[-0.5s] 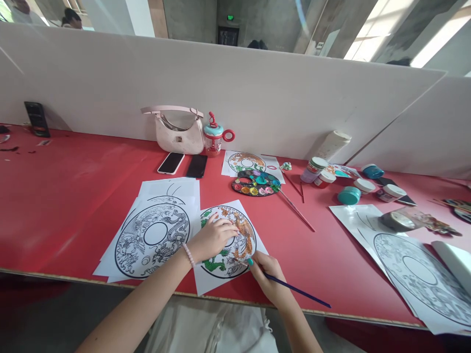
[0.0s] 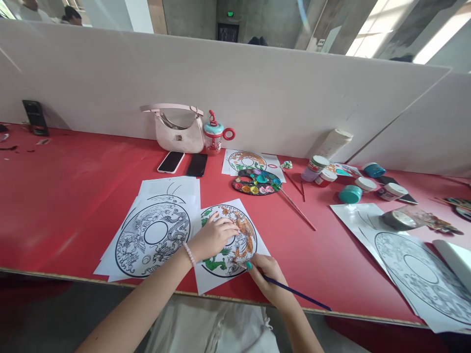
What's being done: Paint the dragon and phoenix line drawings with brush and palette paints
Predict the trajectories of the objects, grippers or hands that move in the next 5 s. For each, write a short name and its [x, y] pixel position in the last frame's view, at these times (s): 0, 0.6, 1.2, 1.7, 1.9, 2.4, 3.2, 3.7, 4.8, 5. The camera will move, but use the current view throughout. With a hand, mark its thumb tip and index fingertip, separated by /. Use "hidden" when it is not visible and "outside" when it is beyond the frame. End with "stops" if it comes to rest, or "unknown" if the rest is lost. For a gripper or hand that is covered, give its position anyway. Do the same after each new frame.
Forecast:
blue-handled paintbrush: [283, 286] [284, 293] [281, 297] [282, 296] [279, 297] [282, 295] [282, 294] [287, 294] [293, 288] [302, 270]
right hand: [248, 260]/[261, 273] [246, 262]/[259, 277] [245, 263]/[255, 278] [245, 261]/[255, 278] [243, 263]/[254, 279] [245, 260]/[256, 276] [245, 262]/[258, 277] [252, 261]/[264, 275] [255, 257]/[268, 273] [267, 238]/[260, 249]

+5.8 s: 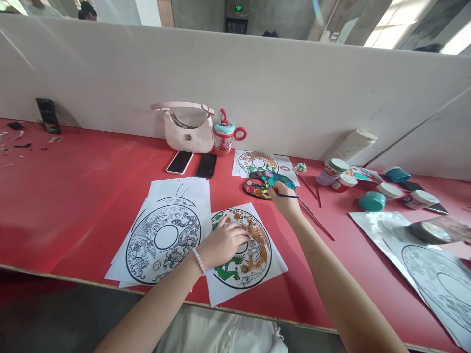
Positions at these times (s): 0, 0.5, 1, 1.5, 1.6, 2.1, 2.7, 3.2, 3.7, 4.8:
blue-handled paintbrush: [280, 194] [314, 237] [322, 327] [309, 340] [308, 341] [305, 344] [304, 337] [313, 337] [316, 335] [294, 214]
right hand: [270, 190]/[277, 194] [292, 217]/[294, 229] [293, 291]/[302, 312] [282, 302]/[301, 327] [280, 303]/[299, 328] [279, 303]/[296, 330] [280, 299]/[298, 326] [287, 296]/[305, 325] [287, 293]/[305, 320] [284, 205]/[280, 208]

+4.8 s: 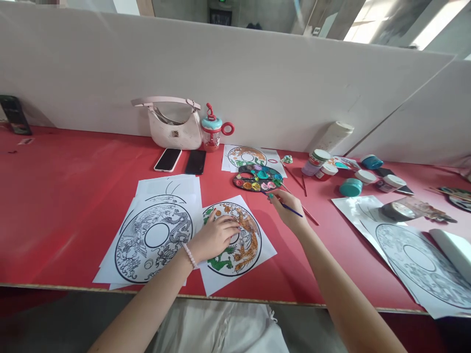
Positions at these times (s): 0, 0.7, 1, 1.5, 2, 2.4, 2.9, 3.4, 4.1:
blue-handled paintbrush: [282, 204] [266, 189] [267, 187] [315, 258] [308, 266] [309, 279] [309, 282] [303, 298] [307, 294]
right hand: [272, 196]/[269, 198] [259, 185]/[267, 192] [259, 182]/[268, 191] [300, 239]/[296, 252] [293, 252]/[288, 263] [290, 262]/[290, 277] [291, 266]/[289, 281] [286, 280]/[279, 295] [289, 274]/[286, 290]

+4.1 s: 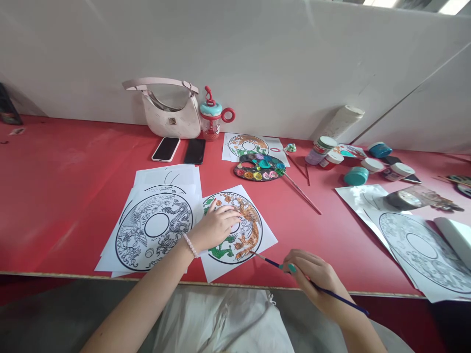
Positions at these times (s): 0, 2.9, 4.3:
blue-handled paintbrush: [308, 281] [376, 178] [271, 172]
right hand: [290, 262]/[287, 278] [362, 168]/[351, 177] [269, 171]/[271, 177]

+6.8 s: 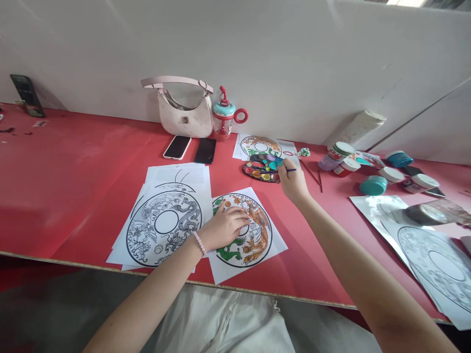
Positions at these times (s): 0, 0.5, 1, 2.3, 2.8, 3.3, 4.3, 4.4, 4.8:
blue-handled paintbrush: [280, 170] [314, 215] [318, 311] [321, 307] [319, 306] [323, 293] [315, 298] [315, 294] [322, 281]
right hand: [281, 167]/[285, 174] [324, 207]/[311, 217] [318, 294]/[312, 315] [322, 291]/[315, 313] [321, 289]/[311, 308] [326, 282]/[316, 297] [315, 280]/[309, 300] [314, 278]/[308, 298] [327, 269]/[318, 285]

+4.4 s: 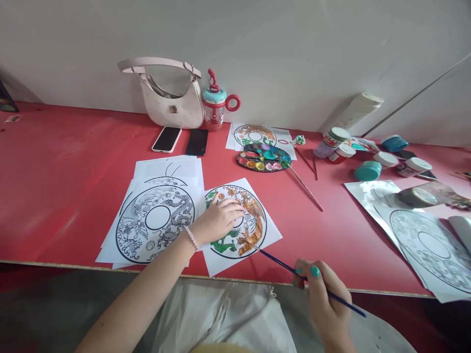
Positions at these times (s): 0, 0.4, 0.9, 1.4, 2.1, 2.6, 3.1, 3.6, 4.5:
blue-handled paintbrush: [307, 280] [314, 268] [311, 266] [310, 266] [309, 266] [310, 259] [306, 264] [307, 259] [306, 260]
right hand: [306, 266]/[300, 285] [319, 256]/[310, 272] [314, 253]/[308, 271] [312, 253]/[306, 271] [311, 253]/[305, 270] [314, 249]/[305, 263] [307, 251]/[301, 267] [310, 247]/[304, 262] [308, 249]/[302, 265]

